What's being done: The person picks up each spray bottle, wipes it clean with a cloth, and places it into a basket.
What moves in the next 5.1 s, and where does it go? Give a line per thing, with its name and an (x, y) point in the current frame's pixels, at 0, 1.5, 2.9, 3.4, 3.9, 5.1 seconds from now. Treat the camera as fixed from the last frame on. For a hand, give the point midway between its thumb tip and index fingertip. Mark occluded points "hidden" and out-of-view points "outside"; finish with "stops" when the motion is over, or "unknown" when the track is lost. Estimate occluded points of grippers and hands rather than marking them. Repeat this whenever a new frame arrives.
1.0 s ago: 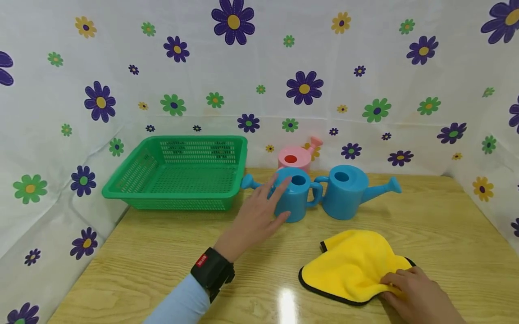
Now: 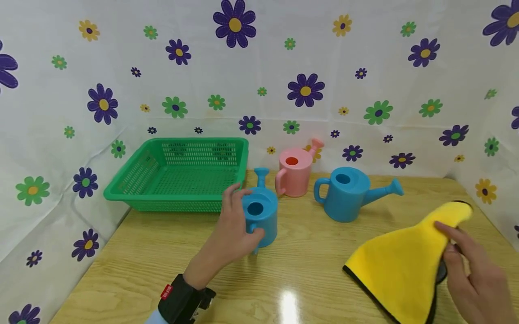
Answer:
blue toy watering can: (260, 218) (297, 239) (301, 244) (305, 232) (304, 232) (305, 249)
yellow and grey cloth: (405, 265) (340, 272) (351, 282) (351, 284) (355, 279) (355, 273)
left hand: (247, 207) (266, 219) (271, 221) (269, 217) (268, 215) (272, 226)
right hand: (420, 228) (296, 235) (302, 233) (295, 253) (301, 265) (306, 225)

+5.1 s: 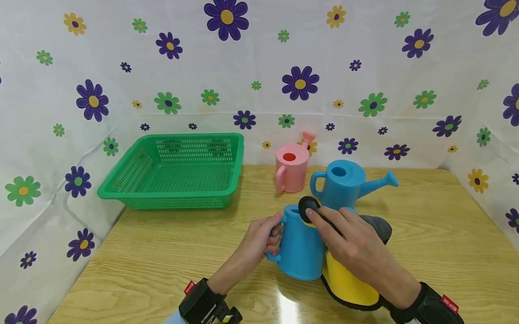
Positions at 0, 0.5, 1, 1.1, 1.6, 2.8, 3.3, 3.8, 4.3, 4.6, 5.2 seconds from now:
blue toy watering can: (301, 243) (302, 242) (300, 236) (299, 234) (291, 225) (294, 243) (295, 245) (296, 246) (295, 242) (290, 235) (281, 221)
yellow and grey cloth: (350, 265) (352, 270) (351, 274) (351, 274) (356, 267) (345, 275) (345, 274) (347, 272) (346, 275) (345, 277) (348, 273)
left hand: (268, 221) (267, 221) (264, 216) (262, 216) (251, 211) (256, 222) (256, 223) (257, 225) (255, 222) (251, 217) (240, 209)
right hand: (301, 219) (301, 228) (296, 238) (294, 242) (290, 260) (293, 244) (298, 235) (302, 229) (299, 235) (295, 239) (289, 251)

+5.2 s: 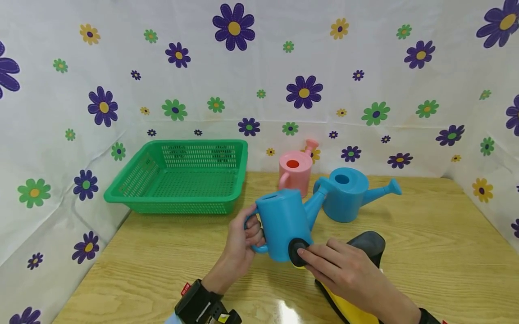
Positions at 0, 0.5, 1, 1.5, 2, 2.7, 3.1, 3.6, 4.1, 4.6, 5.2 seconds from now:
blue toy watering can: (285, 226) (285, 226) (288, 235) (293, 242) (295, 247) (295, 251) (295, 250) (293, 245) (288, 238) (281, 229) (282, 230)
left hand: (244, 213) (243, 214) (249, 219) (253, 224) (254, 228) (256, 230) (255, 229) (253, 227) (247, 223) (241, 218) (243, 218)
right hand: (293, 256) (294, 257) (295, 253) (298, 247) (302, 239) (310, 227) (308, 231) (305, 236) (301, 246) (299, 252) (301, 251)

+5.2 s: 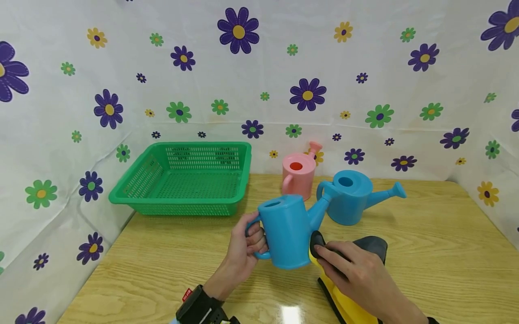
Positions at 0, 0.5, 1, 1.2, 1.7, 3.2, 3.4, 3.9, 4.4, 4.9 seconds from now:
blue toy watering can: (286, 232) (293, 238) (297, 244) (298, 245) (300, 247) (300, 247) (301, 247) (302, 243) (296, 230) (292, 225)
left hand: (247, 220) (252, 225) (255, 228) (256, 229) (257, 231) (257, 230) (258, 231) (259, 232) (255, 227) (251, 226)
right hand: (306, 253) (309, 246) (313, 242) (315, 239) (323, 231) (333, 224) (329, 225) (320, 232) stops

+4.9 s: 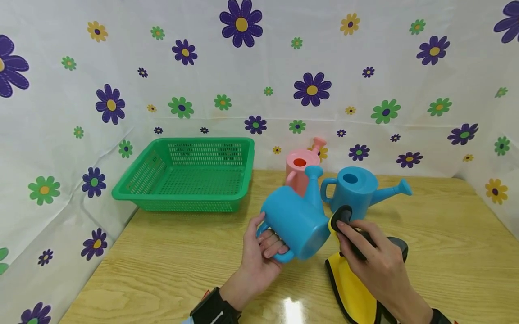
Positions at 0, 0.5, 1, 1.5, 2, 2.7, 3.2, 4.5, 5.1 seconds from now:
right hand: (325, 228) (316, 236) (301, 255) (297, 261) (305, 252) (317, 239) (321, 234) (297, 256) (298, 256)

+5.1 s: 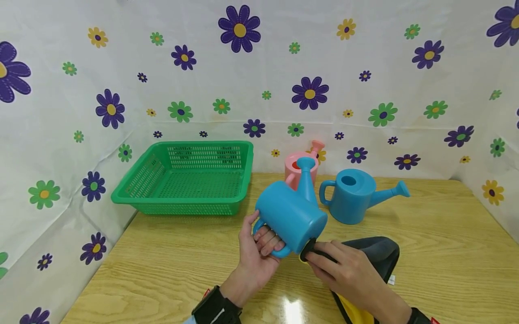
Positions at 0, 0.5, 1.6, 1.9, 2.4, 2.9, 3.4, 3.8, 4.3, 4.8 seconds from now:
blue toy watering can: (291, 217) (291, 218) (294, 223) (298, 223) (310, 241) (308, 240) (306, 235) (305, 236) (307, 247) (309, 252)
yellow and grey cloth: (363, 273) (358, 278) (373, 278) (399, 266) (371, 270) (366, 274) (369, 274) (370, 273) (367, 278) (365, 278)
left hand: (250, 221) (249, 222) (253, 224) (273, 238) (283, 258) (281, 257) (277, 255) (278, 256) (277, 265) (281, 271)
right hand: (297, 258) (305, 252) (335, 228) (348, 206) (304, 220) (295, 237) (298, 256) (298, 260) (300, 249) (304, 239)

